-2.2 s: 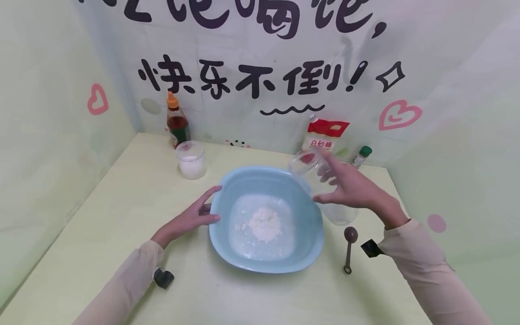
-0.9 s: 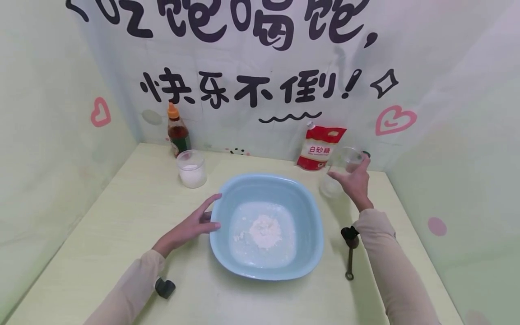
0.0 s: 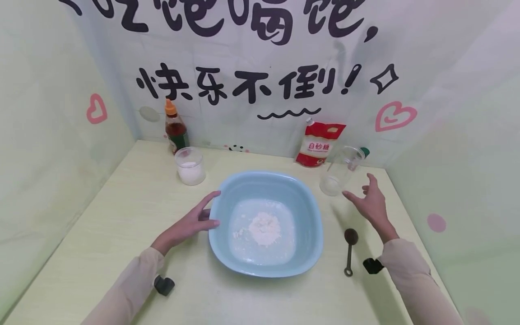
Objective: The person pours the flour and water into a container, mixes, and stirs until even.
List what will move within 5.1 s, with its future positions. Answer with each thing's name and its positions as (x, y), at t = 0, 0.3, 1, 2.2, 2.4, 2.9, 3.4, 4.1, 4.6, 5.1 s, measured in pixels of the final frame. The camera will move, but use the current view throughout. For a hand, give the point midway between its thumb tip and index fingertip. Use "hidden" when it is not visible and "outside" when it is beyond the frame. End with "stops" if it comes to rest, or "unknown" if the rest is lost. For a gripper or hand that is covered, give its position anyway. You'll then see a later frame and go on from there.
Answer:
dark brown measuring spoon: (349, 250) (349, 250) (349, 250) (349, 248) (349, 247) (349, 245) (348, 244) (339, 221) (310, 214) (286, 217)
right hand: (359, 182) (363, 208) (353, 254) (356, 253) (355, 254) (355, 250) (354, 246) (344, 226) (316, 219) (291, 214)

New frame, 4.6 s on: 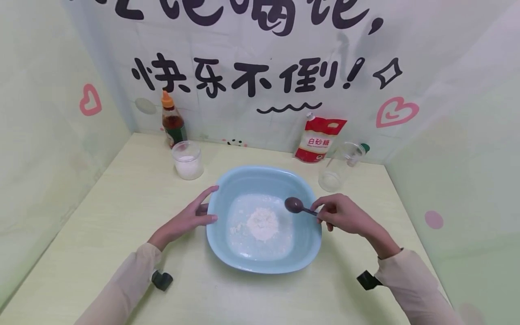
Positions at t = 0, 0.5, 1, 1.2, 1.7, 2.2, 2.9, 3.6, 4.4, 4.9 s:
dark brown measuring spoon: (310, 211) (285, 214) (284, 213) (284, 212) (273, 215) (284, 219) (279, 203) (277, 213) (274, 215) (280, 220)
right hand: (316, 216) (290, 211) (292, 210) (295, 210) (284, 210) (295, 213) (286, 199) (284, 210) (280, 211) (288, 213)

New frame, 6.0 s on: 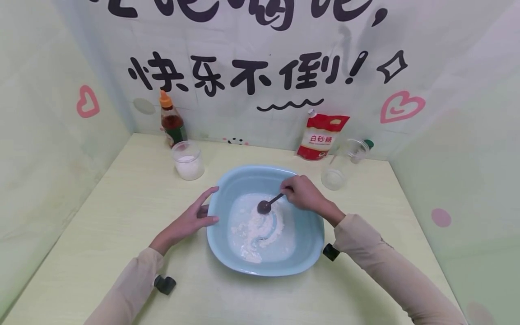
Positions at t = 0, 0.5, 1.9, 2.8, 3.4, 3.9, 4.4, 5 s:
dark brown measuring spoon: (275, 199) (270, 207) (274, 201) (282, 214) (280, 196) (268, 215) (284, 202) (271, 192)
right hand: (283, 195) (275, 204) (281, 199) (291, 208) (287, 193) (278, 211) (296, 198) (281, 194)

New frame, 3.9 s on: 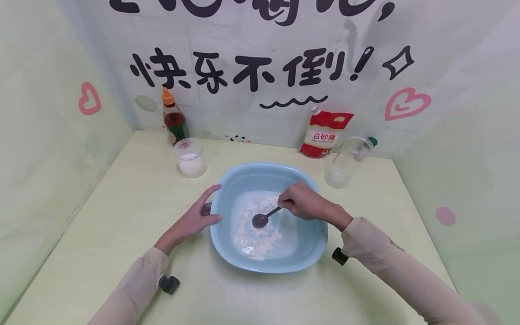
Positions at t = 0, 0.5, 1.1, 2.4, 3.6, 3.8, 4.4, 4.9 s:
dark brown measuring spoon: (271, 213) (288, 200) (274, 191) (279, 190) (287, 192) (274, 194) (283, 215) (277, 198)
right hand: (281, 209) (299, 197) (284, 192) (288, 192) (298, 191) (285, 193) (293, 208) (288, 196)

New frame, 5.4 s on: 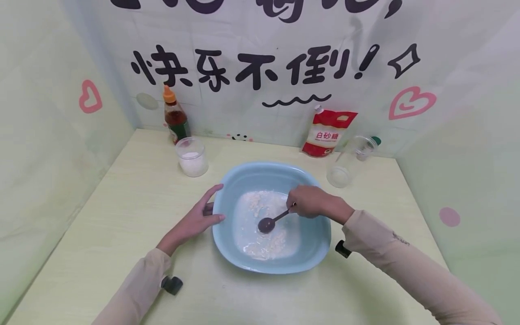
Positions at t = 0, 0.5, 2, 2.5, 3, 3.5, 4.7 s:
dark brown measuring spoon: (278, 218) (287, 196) (281, 199) (278, 234) (293, 194) (256, 197) (260, 221)
right hand: (291, 212) (297, 194) (292, 199) (291, 224) (304, 194) (268, 197) (271, 214)

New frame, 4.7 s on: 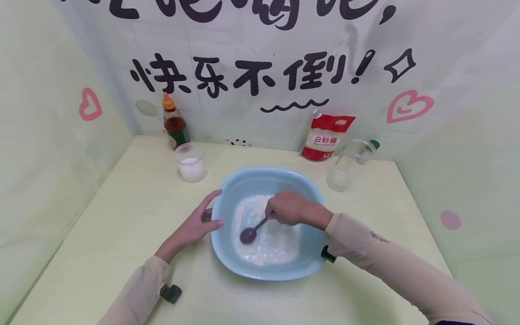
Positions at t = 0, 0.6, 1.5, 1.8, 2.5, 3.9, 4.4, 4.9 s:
dark brown measuring spoon: (258, 226) (283, 200) (292, 233) (292, 205) (285, 239) (295, 200) (265, 233) (298, 199)
right hand: (270, 219) (291, 198) (301, 224) (299, 200) (295, 231) (306, 198) (278, 225) (306, 198)

